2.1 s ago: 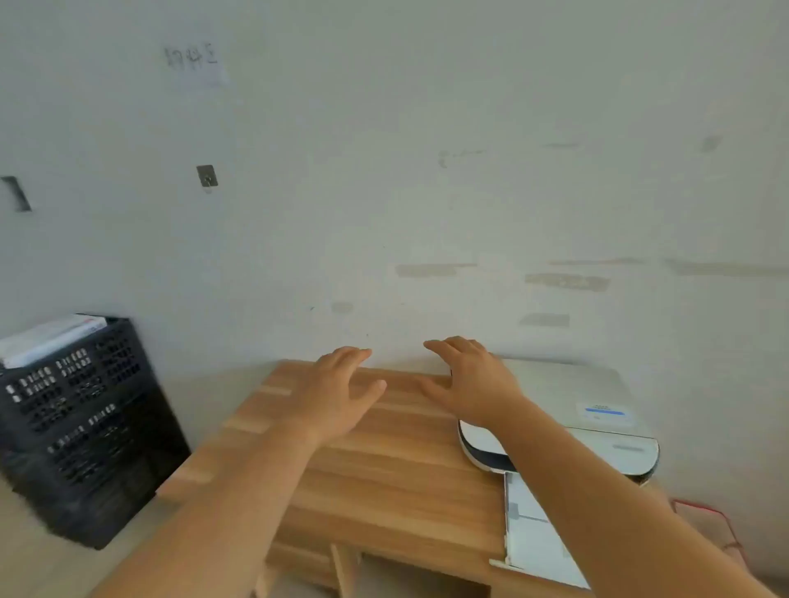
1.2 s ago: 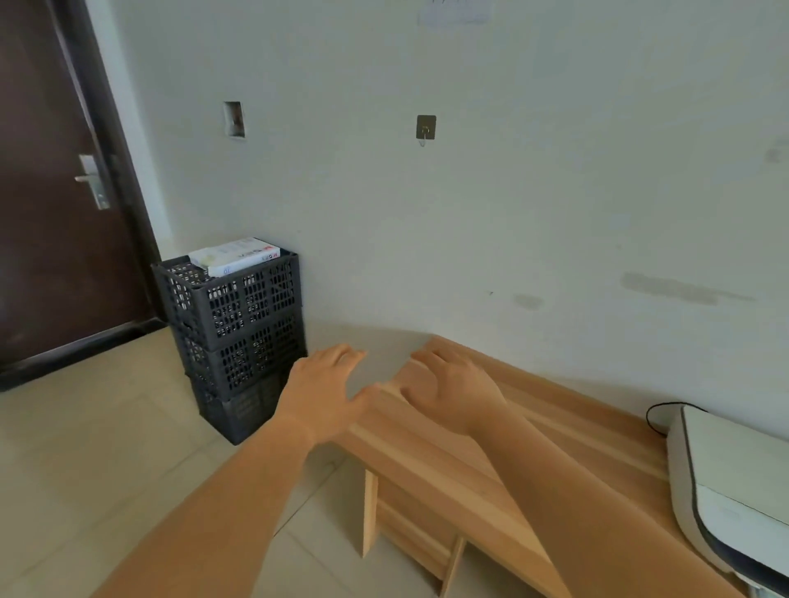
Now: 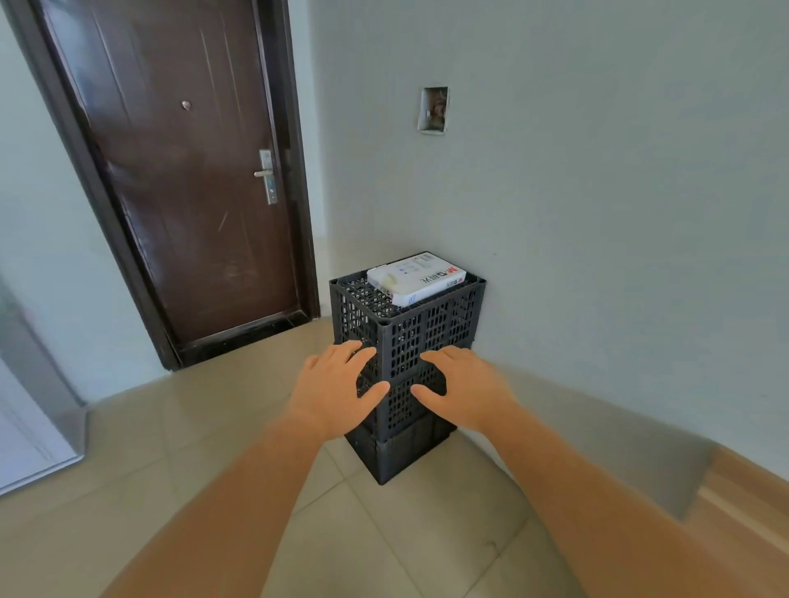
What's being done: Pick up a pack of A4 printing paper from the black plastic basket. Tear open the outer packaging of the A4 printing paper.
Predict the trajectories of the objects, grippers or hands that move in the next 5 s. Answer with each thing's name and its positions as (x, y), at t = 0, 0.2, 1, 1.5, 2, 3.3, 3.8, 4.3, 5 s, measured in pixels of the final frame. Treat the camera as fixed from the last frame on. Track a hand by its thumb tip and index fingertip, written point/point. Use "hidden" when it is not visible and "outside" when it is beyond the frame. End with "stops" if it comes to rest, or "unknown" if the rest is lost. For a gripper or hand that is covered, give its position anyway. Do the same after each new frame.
left hand: (387, 379)/(374, 344) (349, 358)/(341, 329) (318, 249)/(316, 236) (340, 243)/(348, 234) (376, 251)/(385, 244) (380, 266)/(390, 262) (376, 267)/(387, 263) (380, 282)/(392, 273) (380, 290)/(395, 271)
right hand: (412, 384)/(421, 351) (368, 360)/(377, 334) (332, 257)/(343, 247) (354, 252)/(371, 246) (383, 258)/(400, 256) (387, 276)/(389, 280) (373, 291)/(373, 293) (374, 286)/(379, 287) (390, 296)/(405, 285)

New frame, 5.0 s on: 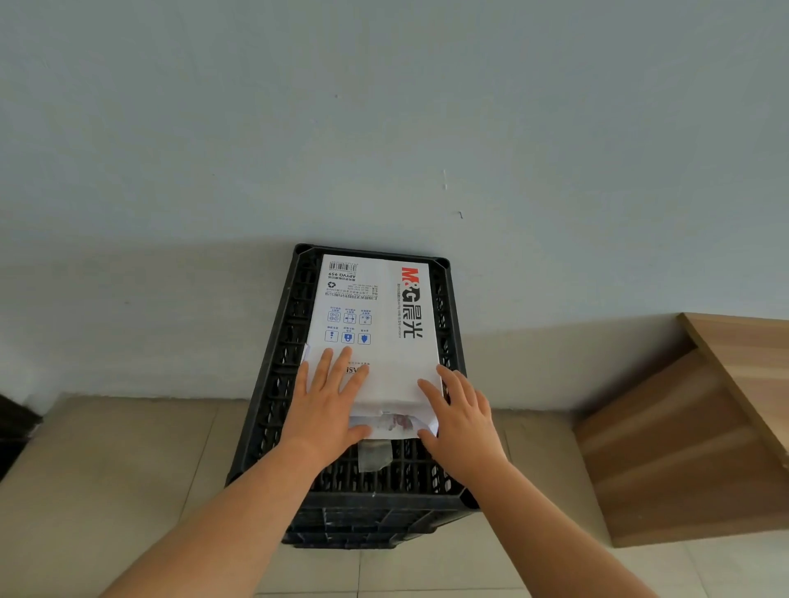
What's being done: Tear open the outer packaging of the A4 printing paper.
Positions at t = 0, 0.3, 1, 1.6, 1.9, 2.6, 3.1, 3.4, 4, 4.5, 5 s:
left hand: (372, 421)/(365, 358) (373, 420)/(367, 357) (380, 418)/(376, 397) (395, 385)/(386, 369) (378, 395)/(374, 371) (364, 404)/(361, 382) (334, 401)/(347, 385) (333, 399)/(346, 382) (325, 393)/(339, 383) (329, 390)/(342, 379) (331, 391)/(340, 377)
right hand: (417, 423)/(422, 377) (441, 429)/(450, 380) (439, 427)/(449, 378) (405, 387)/(404, 375) stops

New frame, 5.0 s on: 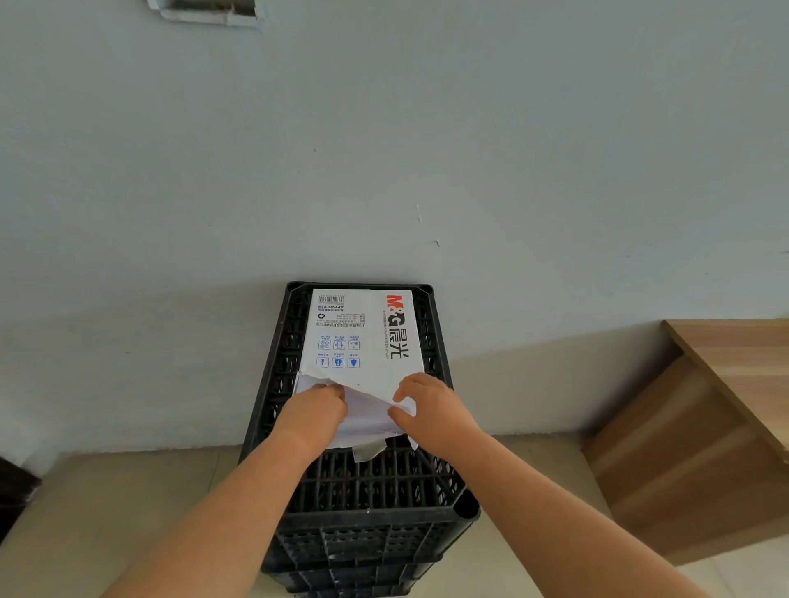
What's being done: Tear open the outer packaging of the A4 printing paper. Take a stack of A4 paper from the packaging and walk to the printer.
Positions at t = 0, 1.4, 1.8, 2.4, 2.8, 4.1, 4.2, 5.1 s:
stack of white A4 sheets: (360, 422) (361, 420) (367, 417) (360, 430) (350, 484) outside outside outside
left hand: (324, 413)/(332, 400) (323, 420)/(338, 406) (321, 417)/(336, 406) (307, 486)/(329, 457) (302, 513)/(324, 494) outside/(298, 588) outside (601, 522)/(617, 449)
right hand: (391, 405)/(395, 395) (389, 406)/(390, 396) (390, 404)/(392, 395) (388, 419)/(388, 408) (423, 439)/(441, 430) outside outside outside

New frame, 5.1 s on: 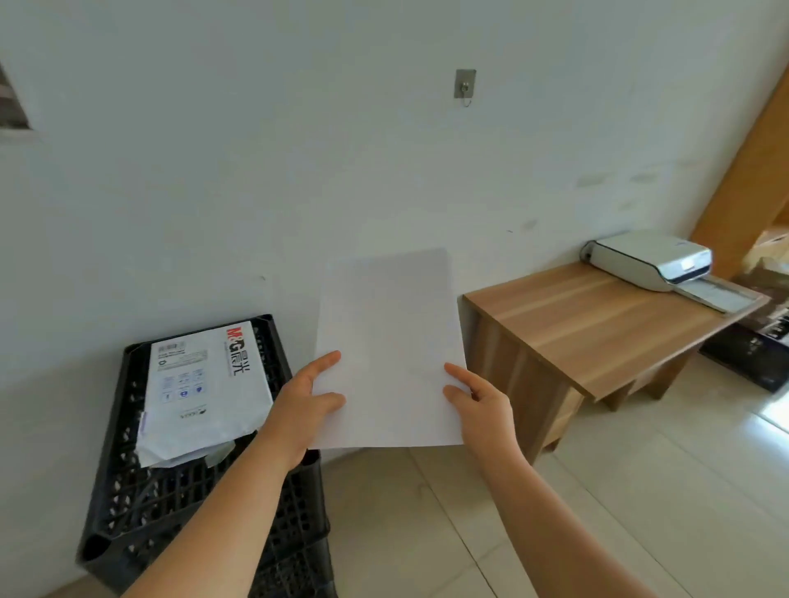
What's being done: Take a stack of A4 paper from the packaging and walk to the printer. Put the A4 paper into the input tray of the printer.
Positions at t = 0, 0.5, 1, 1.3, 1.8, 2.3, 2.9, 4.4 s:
stack of white A4 sheets: (388, 350) (573, 328) (738, 305) (781, 296) outside outside outside (771, 267)
left hand: (341, 394)/(340, 351) (521, 356)/(526, 320) (679, 319)/(683, 290) (726, 306)/(731, 280) outside outside outside (778, 274)/(757, 272)
right hand: (450, 386)/(446, 364) (629, 377)/(631, 357) outside outside outside outside outside (783, 264)/(777, 263)

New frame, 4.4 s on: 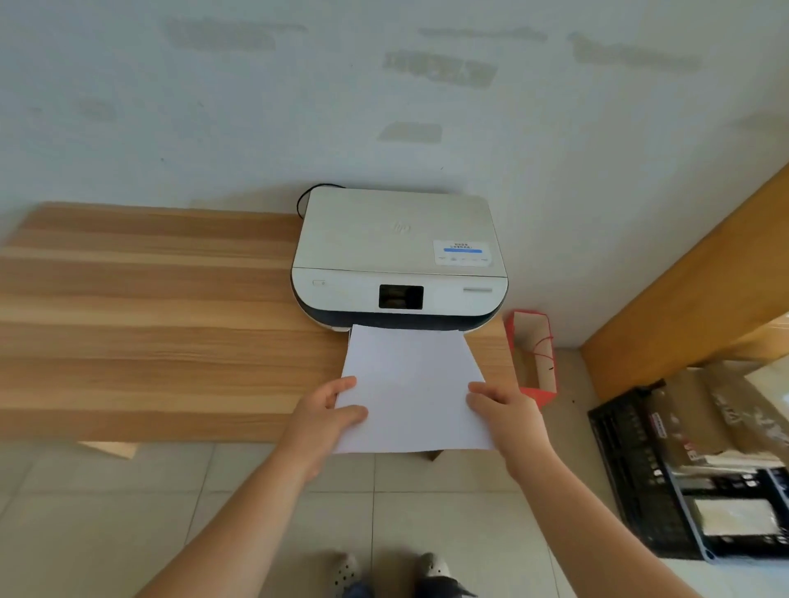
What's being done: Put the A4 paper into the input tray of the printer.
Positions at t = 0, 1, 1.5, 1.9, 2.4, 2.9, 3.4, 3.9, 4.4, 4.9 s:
stack of white A4 sheets: (411, 387) (408, 414) (404, 391) (404, 382) (404, 374) stops
left hand: (368, 413)/(357, 380) (365, 449)/(362, 421) (354, 411)/(354, 388) (347, 404)/(356, 380) (352, 384)/(354, 365) (357, 383)/(357, 363) (370, 413)/(399, 375) (377, 417)/(398, 377) stops
right hand: (472, 395)/(467, 384) (460, 445)/(457, 432) (452, 413)/(450, 401) (457, 393)/(450, 383) (459, 384)/(447, 368) (457, 377)/(456, 362) (429, 423)/(414, 370) (426, 422)/(415, 370) (427, 426)/(415, 373) (425, 418)/(415, 374)

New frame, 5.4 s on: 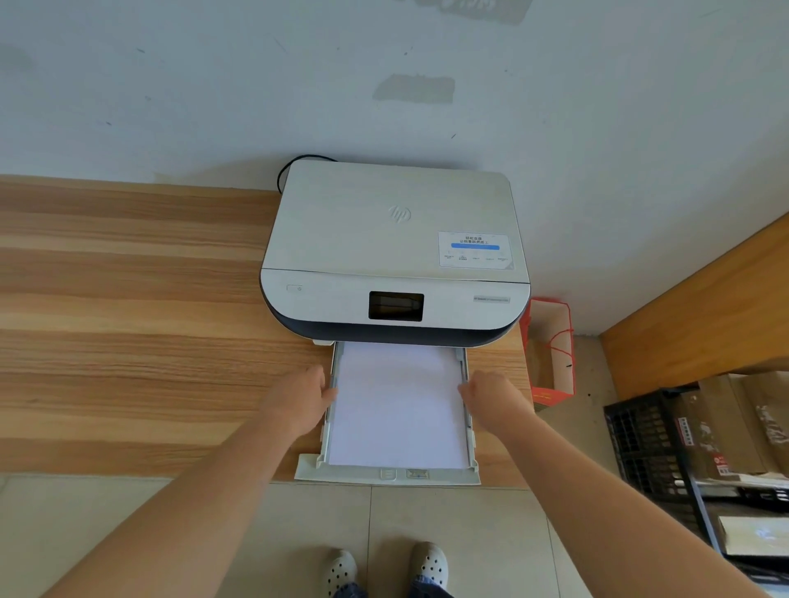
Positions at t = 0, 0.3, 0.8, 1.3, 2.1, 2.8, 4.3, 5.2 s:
stack of white A4 sheets: (398, 402) (398, 402) (398, 402) (398, 402) (398, 402) (398, 402) (398, 363) (397, 352)
light grey printer input tray: (397, 414) (397, 414) (397, 414) (397, 414) (397, 414) (397, 414) (397, 378) (396, 359)
left hand: (334, 385)/(323, 390) (336, 382)/(327, 397) (335, 381)/(332, 393) (335, 384)/(335, 391) (335, 383)/(334, 389) (376, 496)/(375, 437) (367, 402)/(362, 341) (364, 373)/(362, 308)
right hand: (466, 381)/(474, 393) (478, 395)/(472, 396) (477, 397)/(469, 395) (473, 391)/(466, 393) (471, 394)/(465, 392) (419, 491)/(423, 432) (424, 406)/(429, 342) (429, 375)/(432, 313)

